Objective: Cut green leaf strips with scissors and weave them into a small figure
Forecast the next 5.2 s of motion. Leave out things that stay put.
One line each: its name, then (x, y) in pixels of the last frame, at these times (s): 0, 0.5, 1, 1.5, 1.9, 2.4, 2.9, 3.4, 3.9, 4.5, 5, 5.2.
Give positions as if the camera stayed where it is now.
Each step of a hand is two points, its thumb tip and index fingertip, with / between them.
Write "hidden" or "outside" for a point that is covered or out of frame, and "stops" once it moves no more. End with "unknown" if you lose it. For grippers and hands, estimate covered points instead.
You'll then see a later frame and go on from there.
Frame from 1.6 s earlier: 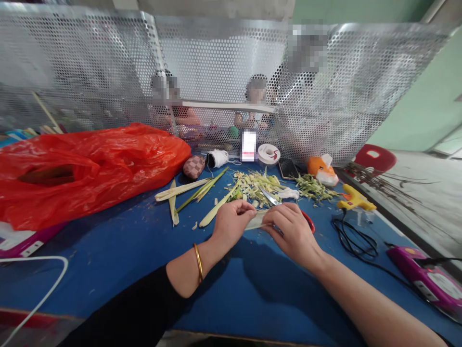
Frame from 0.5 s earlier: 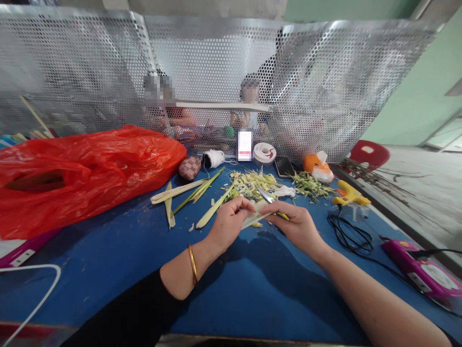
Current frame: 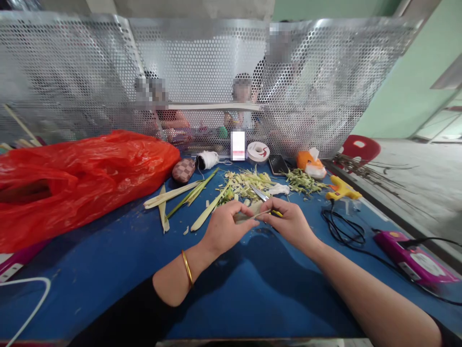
pale green tapered leaf strip: (250, 212) (254, 211) (253, 211) (254, 212) (251, 215) (252, 217) (250, 216) (262, 213) (271, 203) (242, 214) (237, 214) (229, 211)
left hand: (257, 220)/(252, 219) (255, 217)/(250, 221) (252, 215)/(245, 219) (252, 216)/(245, 219) (250, 218)/(247, 211) (250, 218)/(253, 223) (253, 214)/(253, 225) (255, 225)/(257, 229) (251, 220)/(255, 226) (264, 224)/(263, 216) (255, 214)/(255, 211) (249, 209)/(251, 209)
right hand: (258, 214)/(262, 217) (260, 211)/(262, 216) (257, 211)/(262, 215) (258, 212)/(262, 203) (256, 215)/(258, 216) (254, 216)/(256, 219) (253, 210)/(254, 214) (271, 194)/(274, 201) (289, 181)/(291, 188) (271, 197)/(272, 204) (259, 206)/(260, 214) (255, 208)/(256, 216)

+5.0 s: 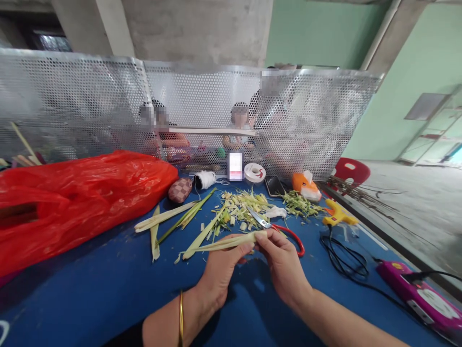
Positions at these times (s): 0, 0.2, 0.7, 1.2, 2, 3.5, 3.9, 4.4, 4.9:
pale green tapered leaf strip: (233, 242) (225, 238) (230, 227) (232, 235) (235, 228) (229, 229) (220, 227) (211, 224) (194, 223)
red and yellow handled scissors: (271, 228) (271, 228) (271, 228) (271, 228) (271, 228) (271, 228) (271, 228) (272, 230) (257, 234)
left hand: (252, 243)/(252, 238) (246, 237)/(248, 237) (242, 235)/(243, 238) (223, 214)/(221, 219) (245, 241)/(244, 246) (251, 245)/(249, 244) (246, 236)/(243, 236) (232, 223)/(230, 224) (215, 214)/(214, 216)
right hand: (256, 234)/(257, 242) (252, 237)/(253, 244) (243, 245)/(249, 255) (245, 249)/(251, 259) (243, 251)/(245, 255) (248, 250)/(247, 259) (254, 241)/(250, 235) (281, 241)/(273, 224) (252, 247)/(250, 229)

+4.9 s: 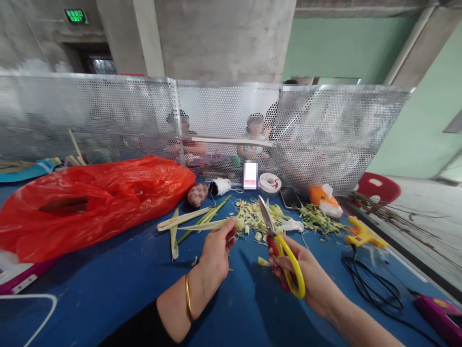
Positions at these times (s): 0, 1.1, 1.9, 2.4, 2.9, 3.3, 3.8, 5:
pale green tapered leaf strip: (214, 226) (228, 231) (233, 220) (233, 202) (241, 210) (242, 210) (243, 210) (246, 202)
red and yellow handled scissors: (276, 243) (275, 253) (280, 238) (273, 236) (273, 224) stops
left hand: (234, 219)/(232, 221) (248, 219)/(247, 220) (252, 216)/(251, 219) (253, 210)/(247, 215) (256, 222)/(253, 224) (256, 225)/(252, 226) (258, 224)/(252, 227) (257, 221)/(257, 221)
right hand: (271, 255)/(268, 238) (263, 256)/(265, 238) (277, 241)/(276, 231) (272, 237)/(267, 235) (261, 224)/(256, 219) (257, 225)/(253, 226) (260, 222)/(256, 229) (258, 222)/(259, 225)

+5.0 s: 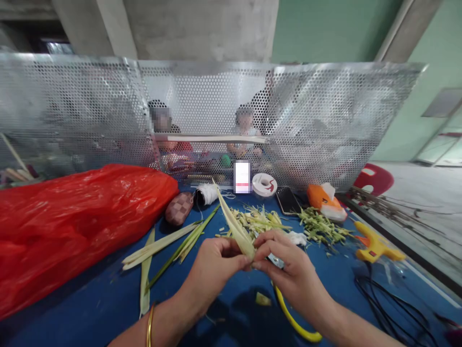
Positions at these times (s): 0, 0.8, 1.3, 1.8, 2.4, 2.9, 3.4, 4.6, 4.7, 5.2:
pale green tapered leaf strip: (238, 229) (247, 233) (246, 231) (247, 240) (246, 238) (247, 233) (250, 230) (251, 228) (257, 225) (253, 225)
left hand: (253, 261)/(254, 259) (263, 270)/(258, 264) (258, 258)/(251, 259) (257, 262)/(250, 261) (257, 263)/(248, 256) (260, 262)/(255, 261) (259, 255)/(255, 256) stops
right hand: (256, 259)/(256, 266) (257, 265)/(264, 256) (257, 260)/(261, 257) (264, 261)/(258, 267) (264, 262)/(253, 268) (269, 258)/(258, 269) (261, 261)/(258, 267) (262, 255)/(261, 266) (263, 254)/(263, 266) (261, 254)/(264, 259)

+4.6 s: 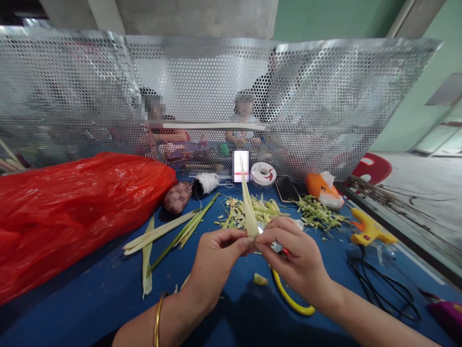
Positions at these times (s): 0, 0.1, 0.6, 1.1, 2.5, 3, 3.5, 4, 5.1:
right hand: (260, 239)/(259, 249) (261, 238)/(261, 249) (259, 238)/(262, 243) (259, 238)/(264, 244) (263, 240)/(255, 248) (258, 236)/(258, 245) (257, 235)/(258, 245) (256, 235)/(259, 243) (256, 238)/(251, 243)

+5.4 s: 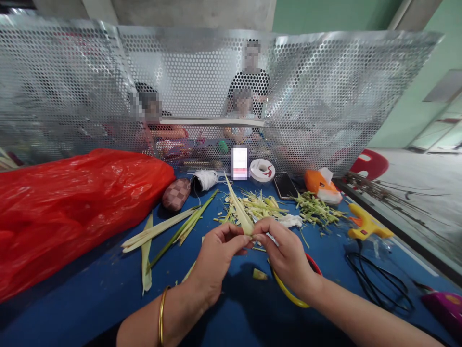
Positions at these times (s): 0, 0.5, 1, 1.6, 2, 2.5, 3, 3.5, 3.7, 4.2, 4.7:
right hand: (257, 231)/(256, 241) (258, 232)/(259, 233) (255, 235)/(250, 238) (256, 233)/(256, 241) (255, 234)/(256, 240) (256, 232)/(261, 225) (258, 232)/(261, 236) (256, 234)/(256, 239) (256, 233)/(256, 241) (255, 233)/(260, 234) (254, 231)/(262, 231)

